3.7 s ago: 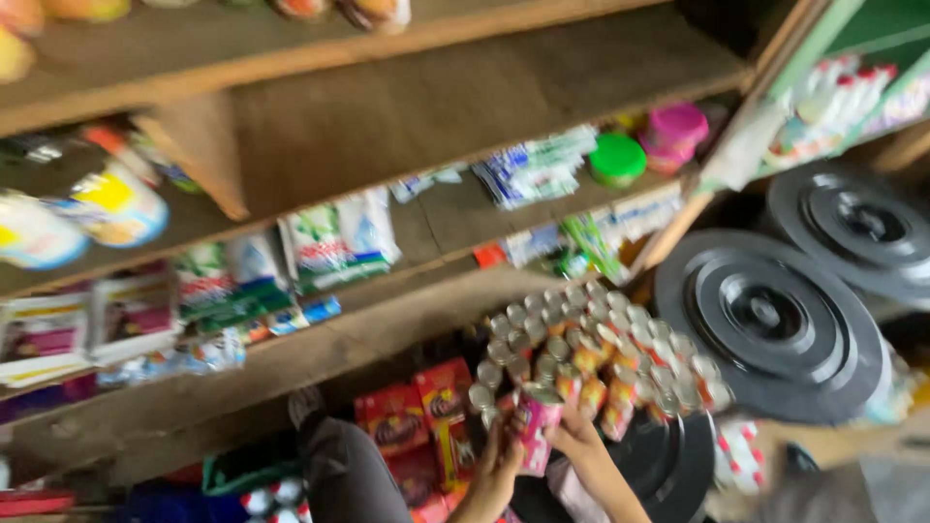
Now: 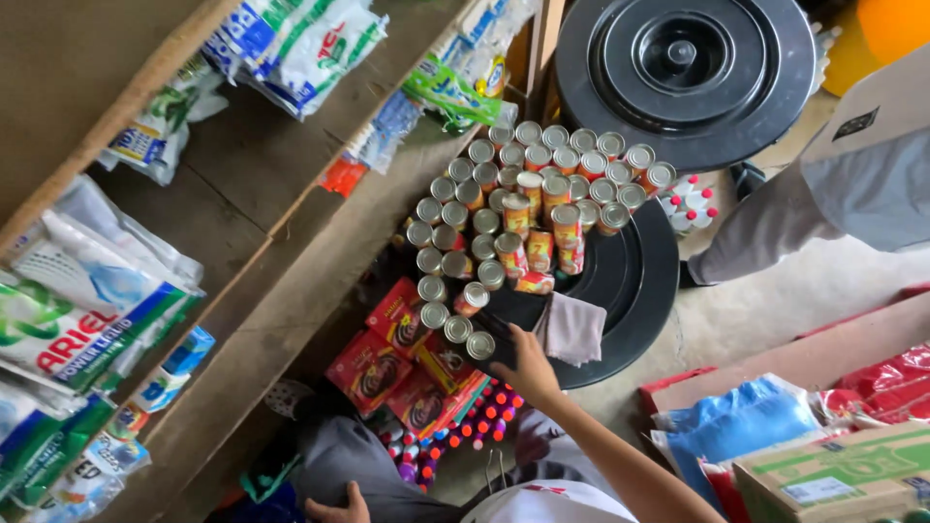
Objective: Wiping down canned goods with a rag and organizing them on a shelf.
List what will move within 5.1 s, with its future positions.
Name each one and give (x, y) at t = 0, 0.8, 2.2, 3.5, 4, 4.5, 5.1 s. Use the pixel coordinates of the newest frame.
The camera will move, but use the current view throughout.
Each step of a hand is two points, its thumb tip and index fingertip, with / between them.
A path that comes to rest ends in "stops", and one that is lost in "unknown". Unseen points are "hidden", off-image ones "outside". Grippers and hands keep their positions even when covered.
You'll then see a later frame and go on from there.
pink-labeled tin can: (481, 347) (517, 374) (512, 365) hidden hidden hidden hidden
pale lilac-gray rag: (573, 328) (573, 328) (569, 390) (547, 406) (534, 414) (517, 425) (513, 409)
left hand: (350, 476)/(300, 497) (532, 392)/(508, 362) (521, 384)/(501, 352) unknown
right hand: (494, 366)/(511, 324) (533, 372)/(528, 346) (538, 424)/(556, 343) (543, 445)/(525, 396) (613, 422)/(603, 379) (498, 457)/(513, 361) (493, 429)/(523, 332)

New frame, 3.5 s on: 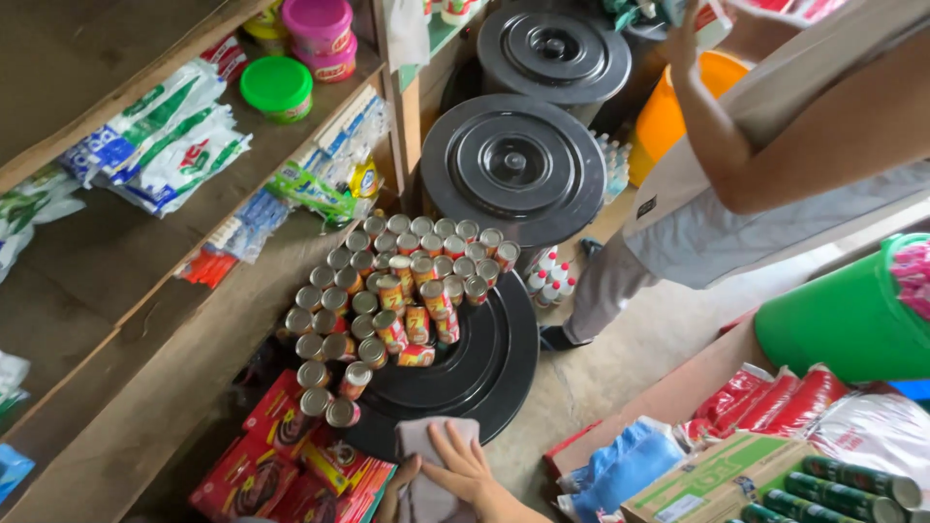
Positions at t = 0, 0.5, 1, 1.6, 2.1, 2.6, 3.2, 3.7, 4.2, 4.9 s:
pale lilac-gray rag: (433, 462) (413, 467) (389, 473) (386, 455) (386, 454) (396, 458) (414, 437) (404, 444) (397, 444) (426, 412)
right hand: (445, 514)/(421, 463) (495, 463)/(484, 425) outside/(394, 421) (380, 497)/(403, 393) (377, 470)/(392, 402) (395, 492)/(411, 406) (405, 466)/(416, 393) (403, 474)/(396, 415) (403, 480)/(392, 418) (432, 443)/(428, 374)

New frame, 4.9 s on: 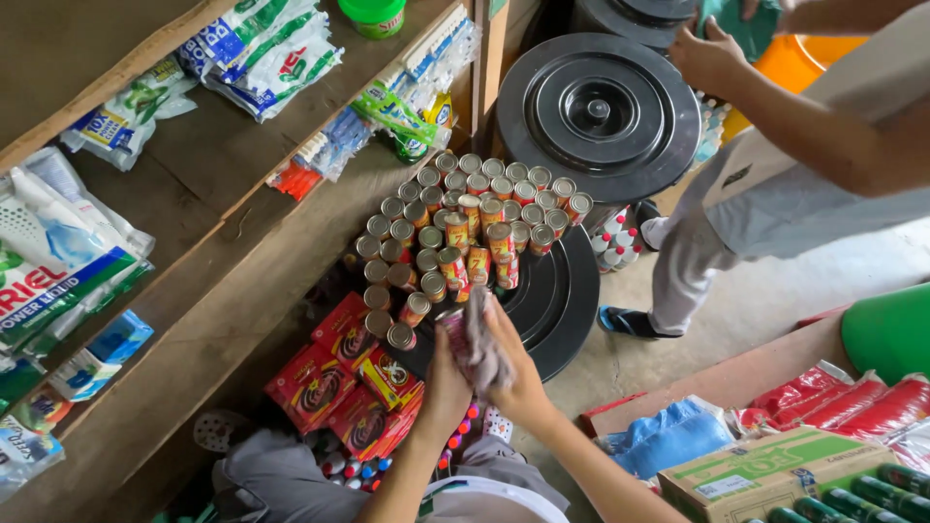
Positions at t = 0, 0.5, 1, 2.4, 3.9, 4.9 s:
pink-labeled tin can: (455, 331) (461, 335) (466, 338) (477, 352) hidden hidden
pale lilac-gray rag: (484, 346) (465, 358) (502, 339) (511, 341) (495, 353) (482, 351)
left hand: (445, 331)/(478, 318) (441, 358)/(448, 332) (467, 345)/(464, 328) (460, 335)/(471, 319) (498, 383)/(489, 340) (455, 352)/(462, 326)
right hand: (483, 377)/(488, 312) (459, 396)/(464, 328) (479, 362)/(506, 305) (496, 357)/(517, 307) (496, 373)/(489, 322) (474, 370)/(491, 302)

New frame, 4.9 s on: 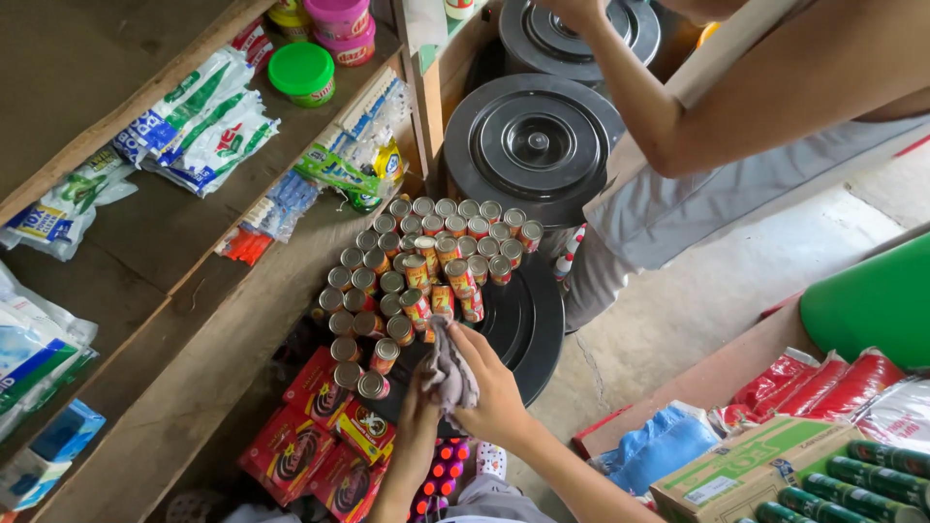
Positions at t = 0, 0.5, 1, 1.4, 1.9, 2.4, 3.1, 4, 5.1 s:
pink-labeled tin can: hidden (462, 410) (446, 362) (433, 369) (420, 360) (454, 379) (476, 411) (460, 374) (377, 395)
pale lilac-gray rag: (450, 372) (453, 362) (472, 348) (443, 353) (440, 370) (479, 384) (501, 391) (495, 363) (461, 355)
left hand: (427, 377)/(433, 351) (429, 372)/(457, 360) (418, 345)/(447, 336) (447, 367)/(445, 343) (405, 356)/(430, 346) (461, 381)/(456, 364) (493, 428)/(469, 383) (465, 390)/(444, 362) (343, 386)/(386, 365)
right hand: (446, 392)/(453, 323) (441, 376)/(456, 355) (460, 363)/(461, 329) (433, 382)/(440, 325) (439, 395)/(443, 342) (485, 377)/(470, 373) (491, 384)/(481, 394) (484, 369)/(479, 368) (466, 388)/(463, 340)

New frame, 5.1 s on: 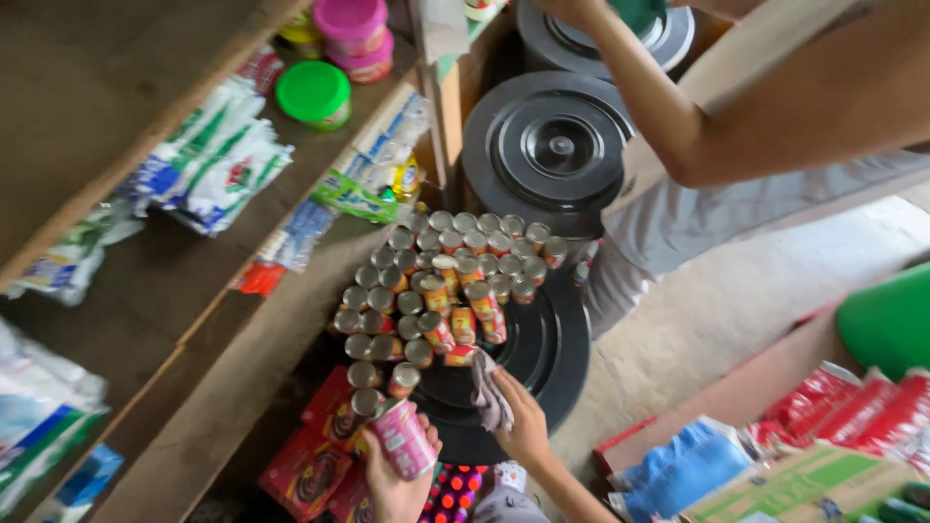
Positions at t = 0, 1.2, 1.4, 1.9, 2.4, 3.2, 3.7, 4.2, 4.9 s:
pink-labeled tin can: (404, 439) (469, 376) (461, 376) (465, 412) (453, 426) (444, 454) (439, 468) (447, 462) (461, 450)
left hand: (369, 428)/(412, 406) (441, 436)/(430, 393) (462, 438)/(419, 403) (465, 456)/(423, 411) (470, 482)/(453, 443) unknown
right hand: (495, 426)/(492, 374) (467, 434)/(457, 370) (454, 428)/(445, 370) (450, 449)/(455, 392) (447, 471)/(440, 418) (608, 392)/(589, 330) (625, 449)/(579, 435) (522, 458)/(501, 423) (466, 492)/(460, 451)

